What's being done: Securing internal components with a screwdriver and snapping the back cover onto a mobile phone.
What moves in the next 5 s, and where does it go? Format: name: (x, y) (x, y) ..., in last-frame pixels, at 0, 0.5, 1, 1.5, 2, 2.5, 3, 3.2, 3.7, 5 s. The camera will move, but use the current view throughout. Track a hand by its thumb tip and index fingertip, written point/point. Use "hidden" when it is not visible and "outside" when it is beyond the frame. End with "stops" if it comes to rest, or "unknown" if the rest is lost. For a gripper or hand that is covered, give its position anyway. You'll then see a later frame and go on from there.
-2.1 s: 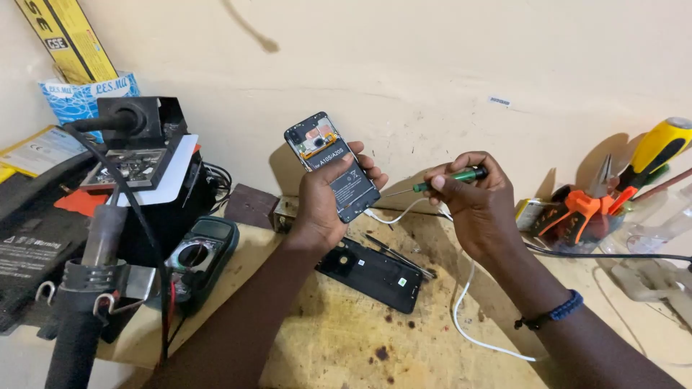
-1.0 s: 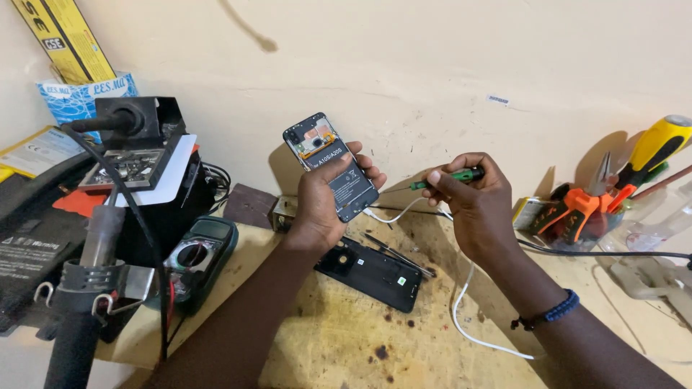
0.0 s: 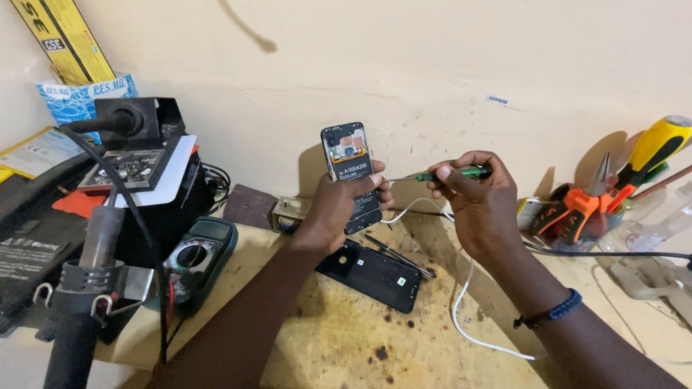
opened smartphone with exposed battery: (351, 177) (352, 177) (353, 177) (355, 179) (340, 175) (339, 175) (335, 173) (332, 171) stops
small green screwdriver: (437, 175) (435, 176) (436, 177) (433, 178) (415, 193) (407, 200) (399, 204) stops
left hand: (378, 177)/(383, 166) (382, 181)/(385, 167) (380, 182)/(381, 166) (379, 183)/(381, 169) (354, 155)/(368, 162) (351, 155)/(366, 161) (348, 153)/(362, 158) (344, 152)/(358, 156) (340, 151)/(354, 152) (339, 152)/(353, 150)
right hand: (442, 170)/(462, 162) (440, 170)/(460, 161) (436, 174)/(459, 164) (429, 178)/(456, 166) (409, 192)/(432, 177) (401, 200)/(422, 185) (393, 211)/(409, 194) (400, 203)/(407, 183) (396, 206)/(396, 175) (397, 209)/(401, 179)

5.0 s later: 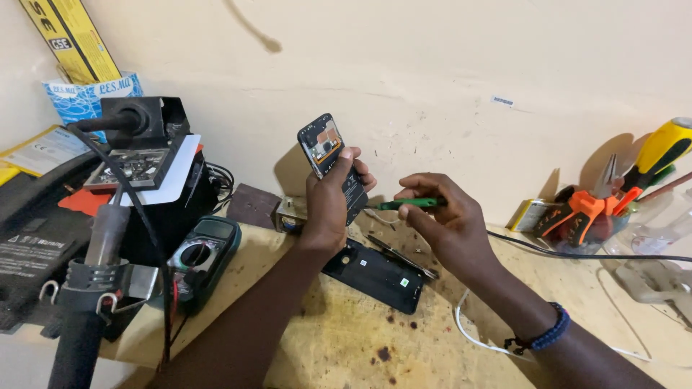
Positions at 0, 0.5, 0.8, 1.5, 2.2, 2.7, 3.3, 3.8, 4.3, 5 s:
small green screwdriver: (400, 204) (401, 205) (401, 204) (413, 196) (408, 200) (407, 199) (405, 195) (405, 197) (407, 197) (403, 204)
right hand: (402, 209)/(405, 180) (404, 204)/(409, 188) (403, 206)/(412, 190) (411, 197)/(422, 190) (408, 202)/(413, 191) (416, 194)/(413, 184) (406, 206)/(419, 176) (407, 206)/(418, 182) (407, 199)/(421, 183) (403, 209)/(415, 193)

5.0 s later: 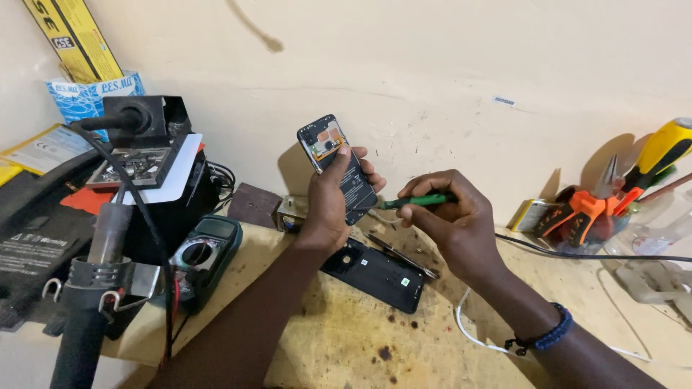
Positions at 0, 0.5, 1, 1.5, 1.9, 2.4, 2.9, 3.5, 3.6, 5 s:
small green screwdriver: (404, 203) (404, 204) (404, 204) (401, 207) (393, 212) (398, 210) (397, 211) (397, 210) (397, 210) (418, 227)
right hand: (404, 208)/(416, 193) (404, 212)/(418, 201) (403, 212)/(416, 201) (398, 214)/(409, 202) (396, 218)/(398, 205) (397, 209)/(404, 179) (399, 211)/(404, 192) (396, 215)/(401, 187) (398, 213)/(402, 189) (417, 224)/(411, 203)

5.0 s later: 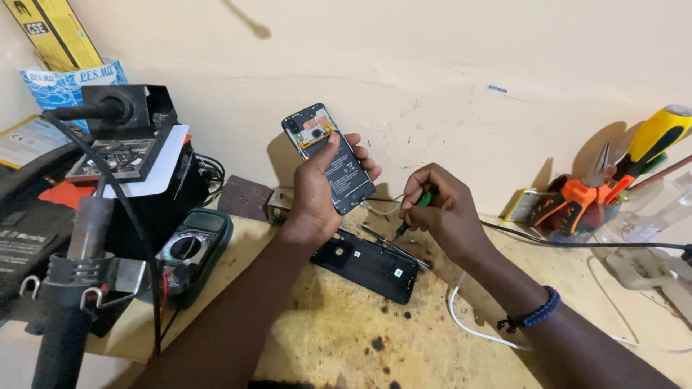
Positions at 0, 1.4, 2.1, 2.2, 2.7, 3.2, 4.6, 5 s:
opened smartphone with exposed battery: (329, 159) (362, 178) (360, 178) (360, 179) (363, 181) (363, 181) (330, 161) (330, 160)
small green screwdriver: (410, 218) (437, 175) (435, 174) (435, 174) (439, 172) (439, 174) (430, 177) (423, 179)
left hand: (333, 137)/(357, 139) (388, 184)/(393, 172) (390, 189)/(390, 175) (389, 190)/(391, 174) (390, 194)/(391, 178) (389, 193)/(390, 178) (352, 153)/(356, 142) (352, 153)/(356, 142)
right hand: (409, 216)/(402, 194) (445, 162)/(460, 152) (445, 162)/(463, 152) (445, 161)/(463, 151) (443, 164)/(464, 150) (445, 164)/(465, 149) (431, 169)/(454, 157) (425, 176)/(445, 165)

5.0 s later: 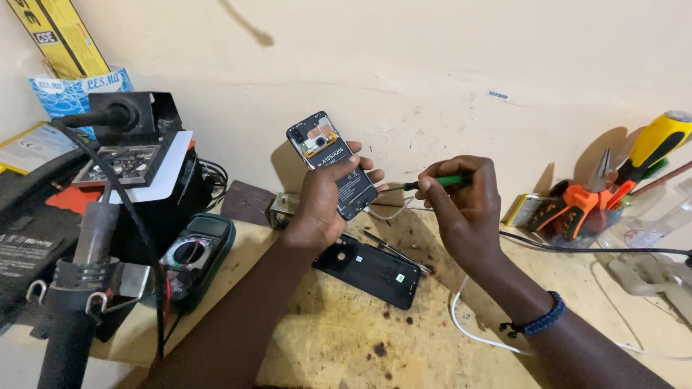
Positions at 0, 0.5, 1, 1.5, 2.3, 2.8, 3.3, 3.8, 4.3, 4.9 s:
opened smartphone with exposed battery: (332, 165) (332, 166) (332, 164) (327, 163) (331, 164) (329, 164) (330, 163) (333, 166) (353, 169) (366, 173)
small green screwdriver: (425, 184) (418, 187) (412, 191) (408, 192) (409, 192) (406, 192) (410, 189) (414, 191) (460, 216) (426, 194)
left hand: (354, 158)/(358, 147) (355, 160)/(359, 149) (355, 160)/(359, 148) (349, 159)/(354, 148) (353, 159)/(358, 149) (350, 159)/(356, 149) (352, 159)/(358, 149) (355, 160)/(361, 150) (360, 146)/(385, 154) (367, 143)/(409, 158)
right hand: (427, 181)/(446, 170) (419, 185)/(439, 174) (417, 185)/(416, 174) (409, 186)/(414, 168) (414, 183)/(413, 177) (408, 192)/(411, 173) (408, 192)/(413, 163) (415, 187)/(422, 166) (457, 173)/(448, 166) (422, 194)/(418, 187)

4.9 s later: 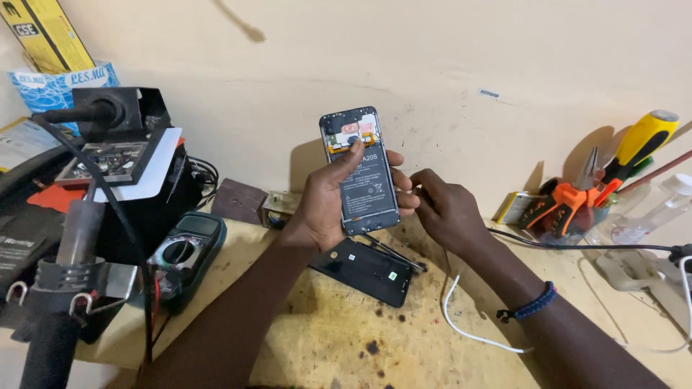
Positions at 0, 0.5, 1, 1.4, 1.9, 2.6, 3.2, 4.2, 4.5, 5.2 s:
opened smartphone with exposed battery: (360, 172) (351, 164) (320, 146) (327, 156) (324, 155) (315, 147) (317, 149) (320, 152) (320, 152) (326, 155)
small green screwdriver: (419, 192) (416, 200) (411, 210) hidden hidden hidden hidden hidden hidden (409, 221)
black phone back cover: (361, 269) (361, 269) (361, 269) (361, 269) (361, 269) (362, 246) (358, 258) stops
left hand: (361, 141)/(402, 157) (348, 133)/(393, 148) (316, 118)/(358, 130) (333, 130)/(360, 146) (328, 126)/(356, 142) (316, 121)/(346, 134) (319, 121)/(349, 135) (323, 125)/(352, 138) (322, 125)/(351, 139) (329, 130)/(356, 144)
right hand: (416, 193)/(412, 186) (414, 208)/(408, 187) (413, 221)/(399, 199) (394, 226)/(385, 213) (370, 249)/(377, 245) (379, 228)/(378, 226) (377, 234)/(373, 231) (375, 275)/(374, 266) (392, 246)/(394, 237) (387, 293)/(381, 286)

